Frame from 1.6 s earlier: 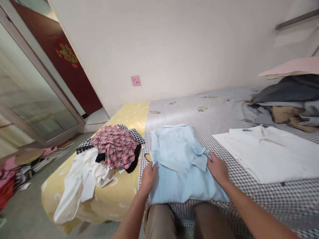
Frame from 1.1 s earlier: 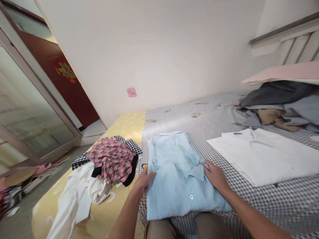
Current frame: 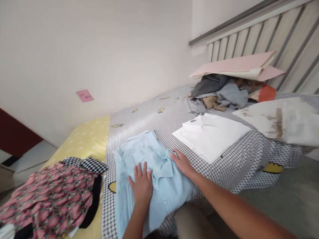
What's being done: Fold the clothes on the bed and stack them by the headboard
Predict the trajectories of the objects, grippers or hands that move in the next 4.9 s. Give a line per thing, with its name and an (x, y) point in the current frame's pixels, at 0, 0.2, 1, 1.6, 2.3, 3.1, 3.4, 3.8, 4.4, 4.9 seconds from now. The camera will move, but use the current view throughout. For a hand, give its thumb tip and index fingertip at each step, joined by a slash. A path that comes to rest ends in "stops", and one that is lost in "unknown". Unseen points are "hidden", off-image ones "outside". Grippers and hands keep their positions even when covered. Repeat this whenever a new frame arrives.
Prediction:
left hand: (148, 171)/(145, 163) (150, 172)/(145, 163) (149, 172)/(145, 163) (148, 172)/(143, 163) (147, 172)/(143, 163) (146, 172)/(140, 164) (143, 173)/(138, 166) (143, 173)/(139, 166) (111, 186)/(114, 182) (126, 177)/(123, 173)
right hand: (171, 154)/(169, 152) (173, 150)/(171, 148) (162, 148)/(165, 150) (160, 137)/(163, 141) (166, 139)/(164, 141) (176, 157)/(175, 155) (175, 159)/(170, 153) (160, 174)/(157, 164) (162, 174)/(159, 165) (163, 174)/(160, 165)

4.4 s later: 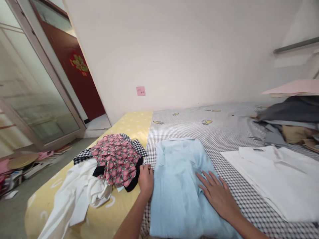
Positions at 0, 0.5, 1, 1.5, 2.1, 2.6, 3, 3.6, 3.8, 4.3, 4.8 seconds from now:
light blue collared shirt: (183, 186) (183, 183) (184, 183) (182, 182) (183, 181) (187, 180) (183, 177) (185, 177) (185, 178) (182, 179) (183, 180)
left hand: (149, 168)/(151, 167) (160, 167)/(159, 163) (156, 163)/(155, 166) (152, 165)/(153, 167) (183, 175)/(186, 165) (190, 182)/(191, 171) stops
right hand: (200, 186)/(197, 175) (201, 187)/(197, 175) (201, 187)/(197, 175) (199, 184)/(196, 174) (199, 182)/(196, 171) (238, 170)/(231, 167) (215, 194)/(208, 190) (209, 174)/(201, 169) (223, 166)/(217, 163) (206, 164)/(209, 162) (215, 162)/(212, 166)

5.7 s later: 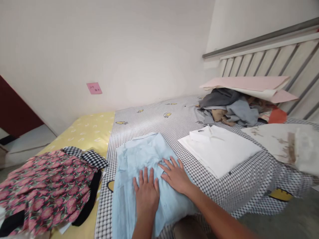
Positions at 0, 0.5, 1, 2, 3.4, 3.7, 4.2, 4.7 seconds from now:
light blue collared shirt: (150, 181) (149, 185) (150, 184) (152, 179) (152, 185) (151, 185) (153, 182) (151, 171)
left hand: (154, 179)/(152, 169) (154, 180)/(152, 167) (152, 179)/(150, 166) (155, 179)/(155, 169) (141, 192)/(147, 179) outside/(115, 219) (116, 236)/(126, 207) (115, 208)/(125, 196)
right hand: (163, 174)/(159, 165) (165, 171)/(161, 159) (163, 174)/(158, 167) (170, 167)/(165, 159) (164, 176)/(157, 167) (195, 179)/(181, 167) (195, 201)/(179, 182) (187, 183)/(180, 182)

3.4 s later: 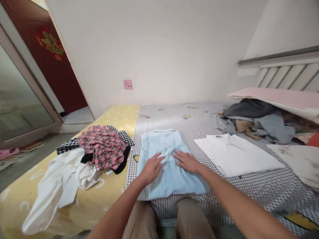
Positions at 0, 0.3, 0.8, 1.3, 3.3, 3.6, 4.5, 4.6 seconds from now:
light blue collared shirt: (167, 165) (166, 165) (167, 165) (166, 156) (164, 160) (162, 158) stops
left hand: (159, 165)/(164, 158) (128, 188)/(140, 176) (137, 190)/(146, 173) (137, 172)/(144, 168) (138, 139)/(144, 143) (136, 149)/(135, 149) (162, 162)/(162, 154) (161, 162)/(161, 155)
right hand: (177, 162)/(172, 154) (204, 169)/(194, 157) (200, 188)/(189, 170) (196, 172)/(190, 170) (189, 144)/(192, 141) (183, 155)/(179, 146) (177, 159)/(175, 153) (187, 153)/(182, 148)

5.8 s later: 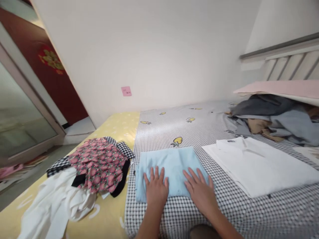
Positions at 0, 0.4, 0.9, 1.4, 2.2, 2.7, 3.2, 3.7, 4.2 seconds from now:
light blue collared shirt: (170, 173) (171, 173) (171, 173) (171, 173) (176, 162) (161, 146) (181, 183) (180, 183) (183, 184)
left hand: (166, 177)/(164, 168) (164, 181)/(162, 171) (143, 199)/(140, 185) (144, 199)/(138, 185) (126, 201)/(132, 195) (146, 184)/(150, 179) (144, 190)/(147, 182) (152, 193)/(150, 196) (143, 206)/(135, 198)
right hand: (185, 181)/(183, 171) (195, 190)/(191, 178) (196, 189)/(192, 177) (184, 200)/(171, 183) (162, 161)/(160, 155) (179, 148)/(178, 143) (216, 201)/(206, 196) (196, 174)/(192, 167) (194, 177)/(191, 169)

